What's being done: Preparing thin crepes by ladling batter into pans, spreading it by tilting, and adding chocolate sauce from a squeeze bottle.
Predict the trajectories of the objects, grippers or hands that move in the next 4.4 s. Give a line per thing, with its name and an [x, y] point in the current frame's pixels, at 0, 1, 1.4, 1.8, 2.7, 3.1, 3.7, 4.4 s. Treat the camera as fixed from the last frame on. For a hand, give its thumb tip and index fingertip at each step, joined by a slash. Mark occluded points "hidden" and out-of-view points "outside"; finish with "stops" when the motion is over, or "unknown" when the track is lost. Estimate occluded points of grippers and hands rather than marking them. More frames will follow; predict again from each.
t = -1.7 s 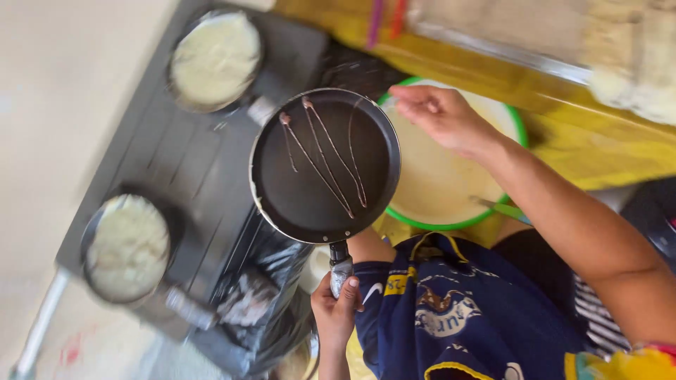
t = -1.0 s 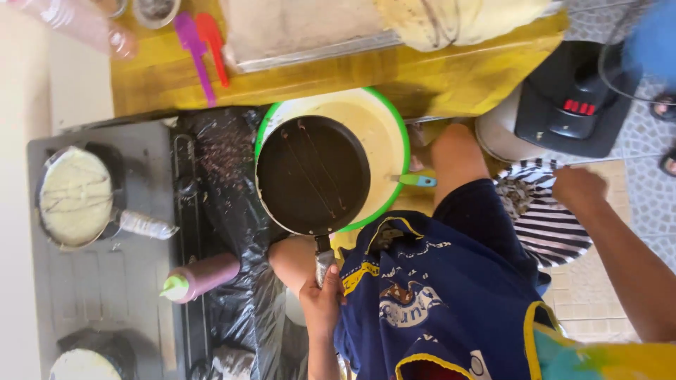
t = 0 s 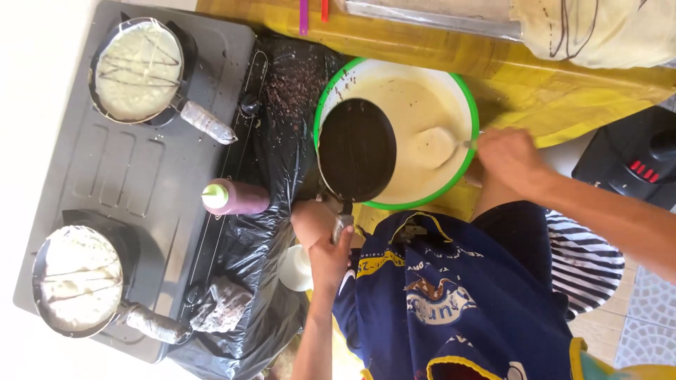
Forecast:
small frying pan with wrapped handle: [356, 151] [344, 125] [357, 123] [403, 118] [418, 124] [369, 123] [394, 136] [404, 136]
ladle with green handle: [463, 145] [428, 99] [420, 107] [438, 123] [479, 97] [459, 146] [447, 181] hidden
left hand: [352, 230]/[346, 250] [334, 184]/[339, 206] [367, 204]/[373, 216] [377, 178]/[383, 199] [392, 205]/[385, 221] [349, 206]/[327, 217] [340, 219]/[356, 192] [360, 218]/[361, 224]
right hand: [495, 143]/[490, 153] [509, 120]/[489, 106] [512, 124]/[489, 116] [517, 156]/[501, 130] [550, 146]/[546, 113] [517, 178]/[500, 152] [474, 188]/[459, 178] [196, 297]/[208, 282]

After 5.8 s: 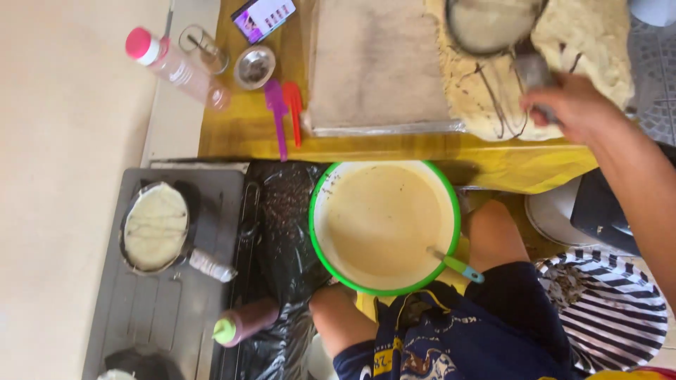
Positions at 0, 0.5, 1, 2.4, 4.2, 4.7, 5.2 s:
small frying pan with wrapped handle: [494, 19] [467, 14] [489, 20] [336, 285] [269, 259] [482, 230] [614, 292]
chocolate sauce squeeze bottle: [246, 321] [246, 321] [246, 321] [385, 308] [252, 311] stops
red spatula: [294, 109] [294, 109] [294, 109] [294, 109] [295, 96] [571, 242] outside
right hand: [522, 101]/[526, 89] [546, 42]/outside [514, 44]/[508, 40] [386, 332]/[371, 291] [286, 134]/[287, 101] [587, 264]/[584, 250] outside

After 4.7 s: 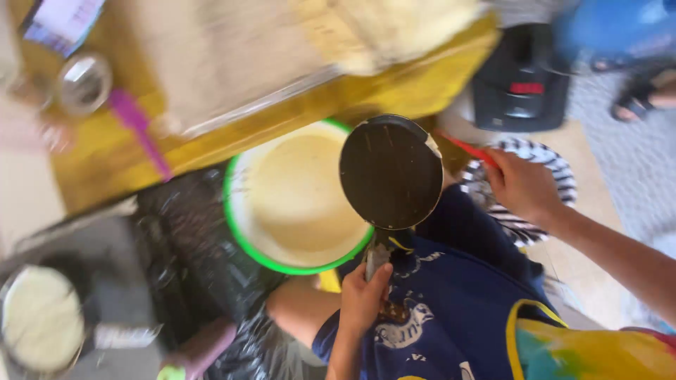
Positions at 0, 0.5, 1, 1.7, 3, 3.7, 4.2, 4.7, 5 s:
small frying pan with wrapped handle: [391, 173] [588, 178] [406, 184] [254, 313] [269, 271] [253, 257] [299, 256] [313, 246] [316, 239]
ladle with green handle: [393, 214] [393, 214] [393, 214] [393, 214] [340, 209] [306, 234] [337, 199] [366, 162] [362, 165]
red spatula: [471, 151] [574, 186] [516, 144] [134, 156] hidden hidden hidden [133, 148] [133, 148]
left hand: [387, 266]/[381, 289] [488, 250]/[473, 266] [384, 295]/[396, 308] [339, 352]/[351, 367] [303, 294]/[312, 314] [331, 293]/[343, 295] [314, 272]/[327, 290] [350, 292]/[353, 315] [351, 292]/[356, 306]
right hand: [487, 167]/[482, 155] [581, 208]/[582, 208] [531, 186]/[521, 168] [167, 189]/[132, 177] [405, 205]/[379, 188] [385, 217]/[356, 218] [405, 207]/[381, 186] [441, 180]/[418, 153] [444, 182]/[417, 159]

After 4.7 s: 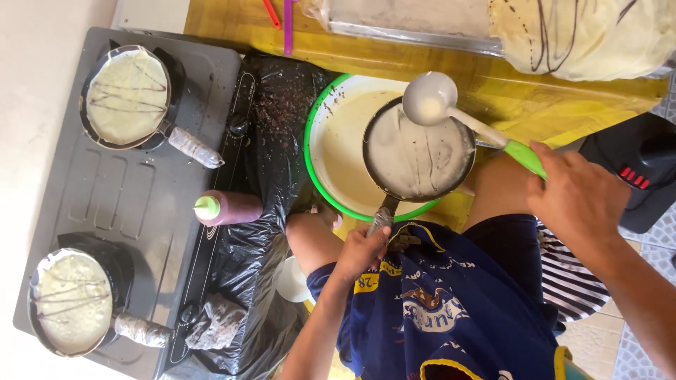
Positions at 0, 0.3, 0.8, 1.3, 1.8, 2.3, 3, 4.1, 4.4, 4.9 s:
small frying pan with wrapped handle: [418, 149] [424, 147] [367, 153] [366, 155] [361, 150] [296, 113] [126, 93] [128, 103] stops
small frying pan with wrapped handle: [127, 97] [127, 97] [127, 97] [127, 97] [127, 97] [115, 89] [393, 30] outside [220, 178] [154, 292]
ladle with green handle: [477, 127] [475, 126] [469, 139] [438, 187] [432, 188] [441, 191] [454, 195] stops
left hand: [390, 227]/[379, 248] [391, 228]/[385, 244] [350, 226]/[333, 236] [336, 232]/[322, 247] [347, 224]/[333, 235] [315, 198]/[324, 220] [163, 147]/[198, 131] [392, 176]/[396, 167] [358, 244]/[346, 232] [254, 346]/[264, 344]
right hand: [540, 178]/[536, 142] [545, 179]/[537, 144] [522, 174]/[518, 147] [463, 199]/[468, 207] [441, 173]/[437, 166] [147, 141]/[155, 146] [470, 103]/[436, 97] [503, 30]/[482, 53] [344, 219]/[323, 250] [226, 226]/[229, 183]

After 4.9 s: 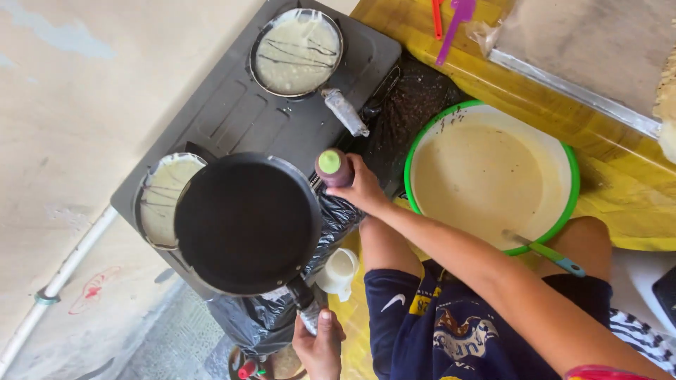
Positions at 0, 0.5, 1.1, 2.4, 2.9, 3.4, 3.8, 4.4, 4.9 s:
small frying pan with wrapped handle: [248, 224] [407, 195] [507, 203] [459, 184] [471, 182] [475, 169] [471, 168] [525, 171] [548, 197]
ladle with green handle: [542, 250] [542, 250] [542, 250] [536, 242] [585, 220] [558, 194] [575, 167] [582, 186] [605, 190]
chocolate sauce squeeze bottle: [336, 169] [506, 208] [594, 220] [333, 188] stops
left hand: [325, 309]/[327, 312] [409, 288]/[399, 305] [475, 279]/[458, 285] [433, 264]/[413, 271] [426, 242]/[408, 237] [442, 219]/[433, 236] [437, 241]/[443, 257] [479, 225]/[474, 246] [487, 263]/[468, 271]
right hand: [327, 193]/[344, 157] [486, 215]/[492, 182] [578, 243]/[608, 217] [554, 246]/[552, 245] [654, 255]/[633, 228] [631, 234]/[608, 217] [646, 209]/[628, 190] [669, 249]/[643, 217] [662, 260]/[667, 226]

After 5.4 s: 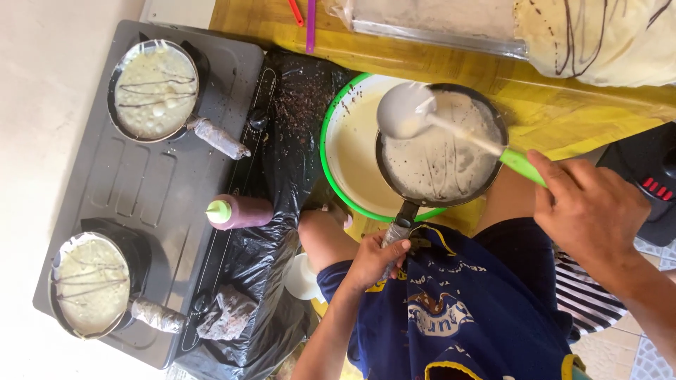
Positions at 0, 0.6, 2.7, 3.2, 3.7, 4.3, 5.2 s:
small frying pan with wrapped handle: [91, 286] [91, 286] [321, 103] outside outside [131, 283] [395, 187]
small frying pan with wrapped handle: [441, 146] [392, 141] [109, 274] [98, 271] stops
ladle with green handle: [465, 136] [456, 181] [465, 207] stops
chocolate sauce squeeze bottle: [241, 211] [241, 211] [241, 211] [241, 211] [241, 211] [241, 211] [445, 180]
left hand: [409, 242]/[398, 253] [352, 221]/[340, 238] [152, 329]/[159, 322] unknown
right hand: [555, 175]/[530, 155] [502, 202]/[480, 183] [422, 174]/[399, 178] [627, 5]/outside outside [285, 217]/[283, 211] [423, 204]/[430, 163]

